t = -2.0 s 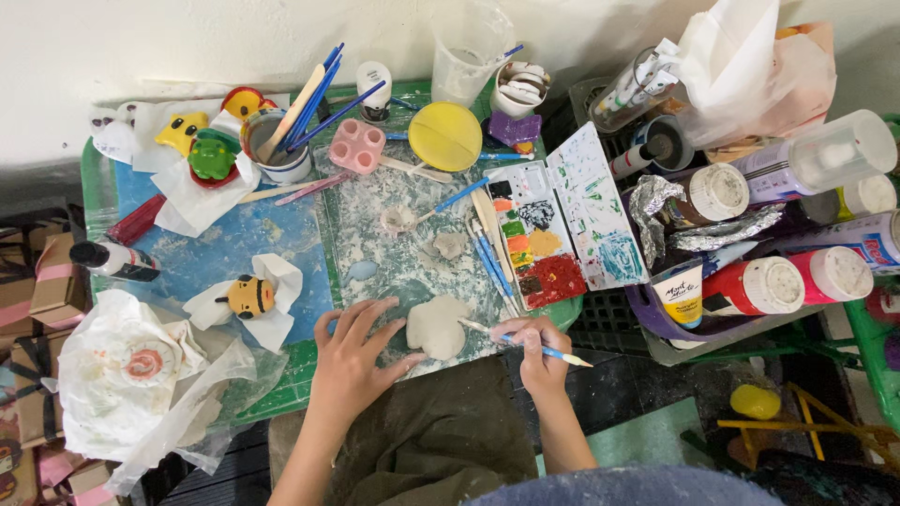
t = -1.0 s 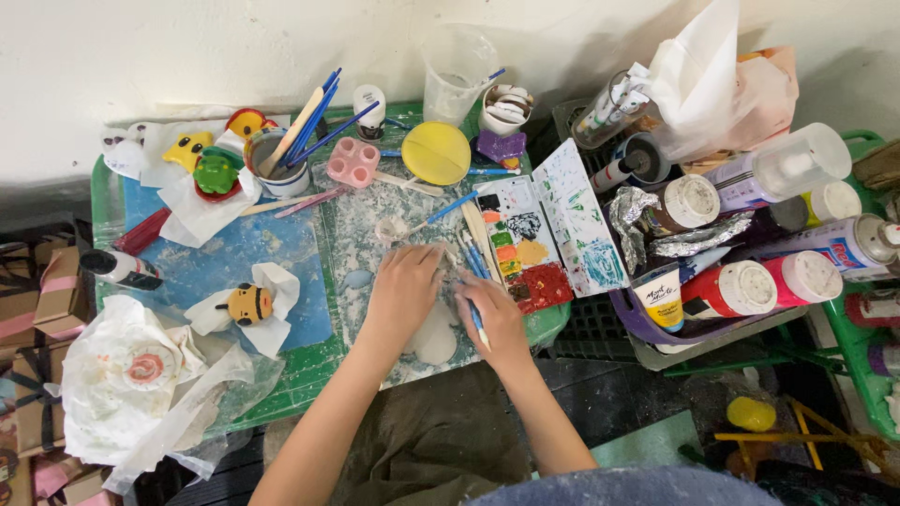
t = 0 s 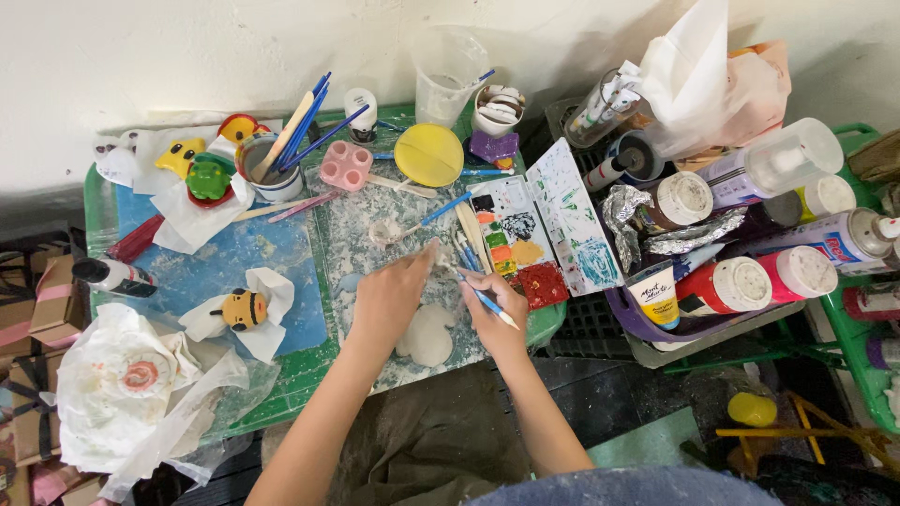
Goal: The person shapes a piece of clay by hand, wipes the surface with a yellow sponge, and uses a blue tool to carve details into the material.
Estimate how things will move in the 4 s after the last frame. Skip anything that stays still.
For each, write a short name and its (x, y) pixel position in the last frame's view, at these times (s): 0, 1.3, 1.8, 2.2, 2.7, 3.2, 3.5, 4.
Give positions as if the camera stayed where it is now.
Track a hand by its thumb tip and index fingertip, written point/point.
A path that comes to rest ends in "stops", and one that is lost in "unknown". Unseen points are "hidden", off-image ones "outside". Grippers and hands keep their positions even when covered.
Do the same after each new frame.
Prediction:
blue-handled sculpting tool: (485, 298) (558, 326) (533, 329) (516, 327) (505, 322) (472, 303) (455, 318) (493, 332)
left hand: (419, 273)/(431, 238) (398, 292)/(416, 275) (429, 269)/(439, 254) (419, 286)/(442, 245) (392, 342)/(397, 309) stops
right hand: (464, 284)/(471, 288) (544, 322)/(545, 319) (521, 330)/(516, 325) (512, 326)/(504, 320) (496, 323)/(489, 317) (466, 311)/(459, 311) (450, 326)/(449, 320) (481, 338)/(476, 343)

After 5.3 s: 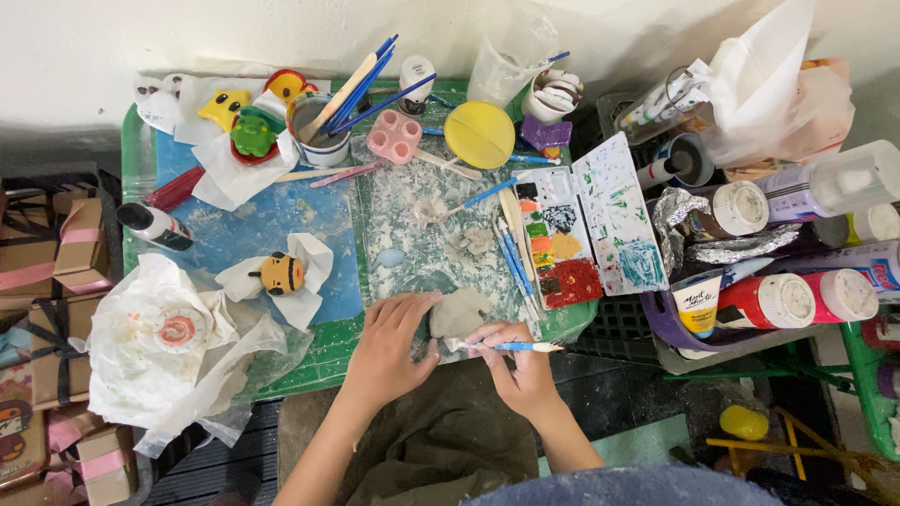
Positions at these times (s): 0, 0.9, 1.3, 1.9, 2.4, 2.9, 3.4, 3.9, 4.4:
blue-handled sculpting tool: (506, 346) (498, 315) (531, 293) (548, 324) (508, 344) (513, 340) (536, 354) (542, 348) (566, 322)
left hand: (432, 348)/(435, 295) (431, 348)/(434, 299) (434, 349)/(435, 301) (437, 350)/(439, 312) (438, 350)/(437, 306) (438, 350)/(438, 310) (437, 354)/(438, 347) (439, 342)/(437, 333) (477, 266)/(479, 232)
right hand: (483, 349)/(492, 342) (480, 329)/(483, 324) (517, 302)/(520, 292) (541, 325)/(542, 319) (489, 347)/(495, 343) (503, 346)/(511, 345) (529, 354)/(530, 354) (533, 347)/(536, 345) (558, 317)/(556, 314)

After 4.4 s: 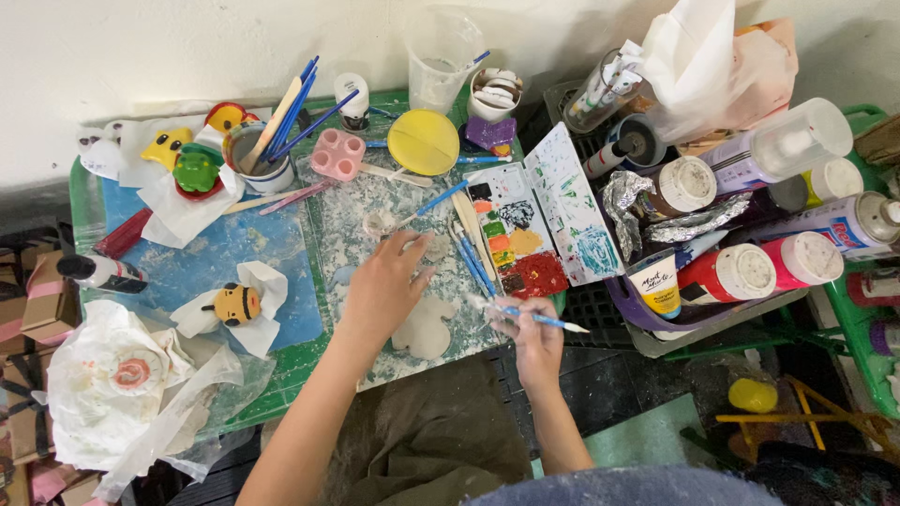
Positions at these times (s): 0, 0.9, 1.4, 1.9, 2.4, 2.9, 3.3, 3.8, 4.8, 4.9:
blue-handled sculpting tool: (532, 316) (506, 311) (479, 334) hidden hidden hidden hidden hidden hidden hidden
left hand: (430, 272)/(427, 238) (427, 264)/(423, 244) (418, 251)/(426, 247) (409, 353)/(393, 311) (419, 368)/(394, 312) (423, 365)/(373, 302) stops
right hand: (523, 312)/(521, 310) (486, 299)/(480, 286) (483, 325)/(463, 309) (443, 316)/(424, 295) (431, 324)/(411, 303) (433, 332)/(411, 305) (450, 316)/(433, 292) (455, 316)/(435, 296) (427, 322)/(415, 288) (420, 326)/(404, 293)

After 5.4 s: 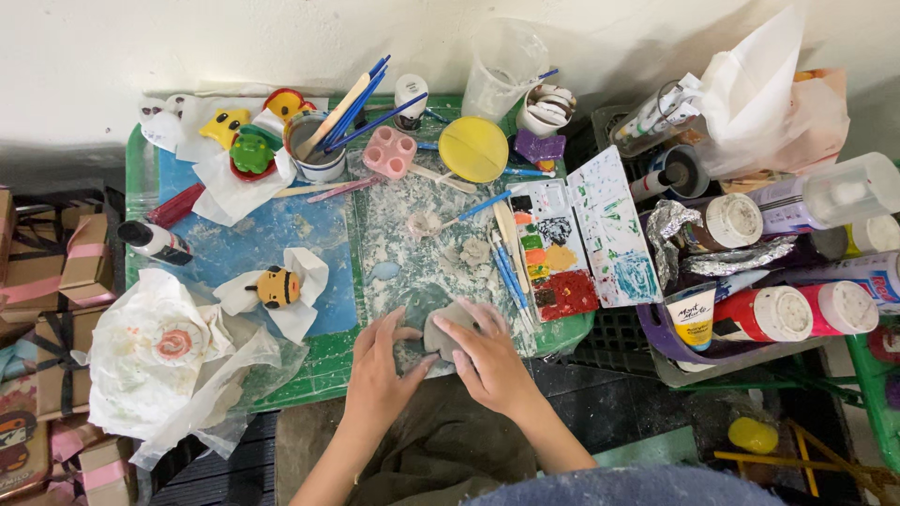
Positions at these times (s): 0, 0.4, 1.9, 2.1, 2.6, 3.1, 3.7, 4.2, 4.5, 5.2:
round yellow sponge: (472, 149) (472, 149) (472, 149) (472, 149) (472, 149) (472, 149) (472, 149) (500, 156) (519, 194) (498, 280)
left hand: (433, 360)/(399, 307) (427, 356)/(400, 311) (436, 365)/(412, 318) (439, 366)/(414, 321) (441, 364)/(416, 319) (420, 350)/(409, 318) (412, 321)/(421, 299) (461, 270)/(468, 249) (466, 264)/(477, 248) (473, 272)/(484, 270)
right hand: (458, 352)/(440, 321) (470, 352)/(453, 328) (503, 340)/(504, 323) (488, 349)/(484, 328) (494, 354)/(494, 334) (487, 279)/(489, 257) (479, 251)/(474, 237) (528, 168)/(532, 155) (558, 201)/(550, 189) (518, 340)/(549, 254)

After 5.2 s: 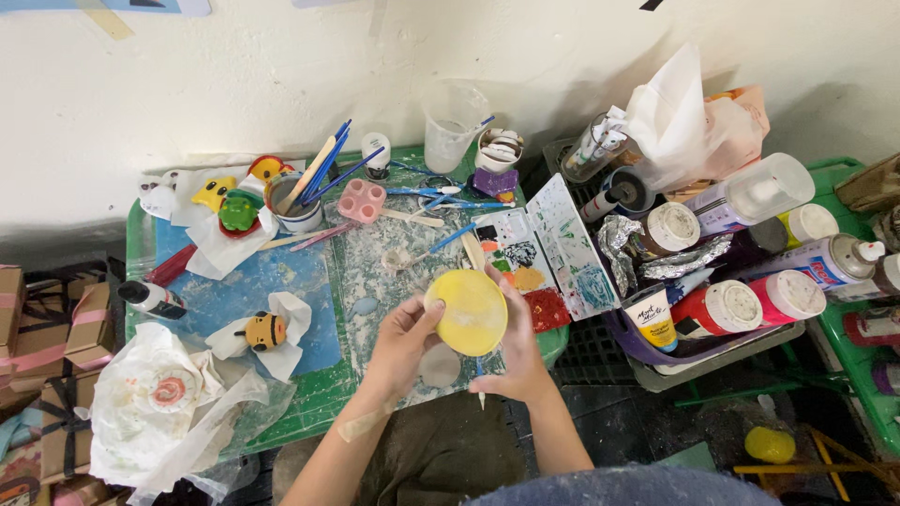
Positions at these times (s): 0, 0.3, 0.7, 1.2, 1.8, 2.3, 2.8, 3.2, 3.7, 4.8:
round yellow sponge: (465, 312) (476, 325) (445, 349) (444, 340) (456, 358) (429, 386) (413, 374) (417, 356) (446, 371) (476, 358)
left hand: (440, 307)/(451, 305) (433, 335)/(449, 333) (436, 408)/(404, 336) (433, 402)/(396, 332) (427, 404)/(386, 331) (409, 391)/(381, 342) (409, 392)/(379, 345) (414, 394)/(379, 340) (416, 400)/(384, 340) (428, 409)/(401, 340)
right hand: (479, 366)/(502, 282) (481, 332)/(492, 295) (444, 361)/(444, 344) (441, 351)/(454, 341) (458, 366)/(476, 364) (443, 387)/(441, 380) (423, 385)/(419, 381) (430, 369)/(427, 360) (455, 393)/(452, 391) (486, 379)/(484, 375)

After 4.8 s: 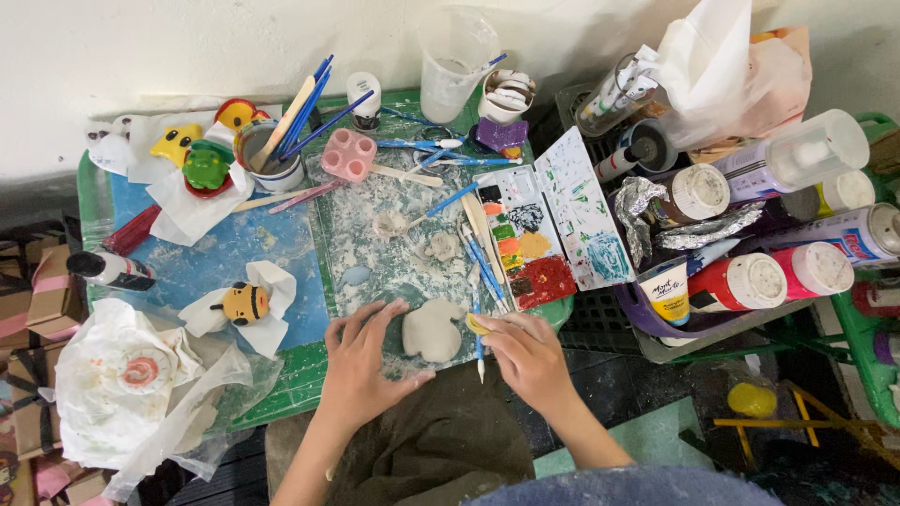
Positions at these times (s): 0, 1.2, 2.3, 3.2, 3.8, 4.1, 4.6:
round yellow sponge: (478, 325) (456, 324) (529, 265) hidden hidden hidden hidden
left hand: (426, 377)/(398, 306) (451, 367)/(424, 295) (451, 367)/(422, 295) (449, 368)/(417, 292) (448, 368)/(410, 291) (448, 369)/(408, 292) (446, 373)/(396, 290)
right hand: (488, 346)/(486, 343) (463, 338)/(465, 321) (516, 265)/(523, 245) (455, 311)/(455, 303) (435, 306)/(436, 298) (460, 314)/(459, 308) (437, 316)/(429, 308)

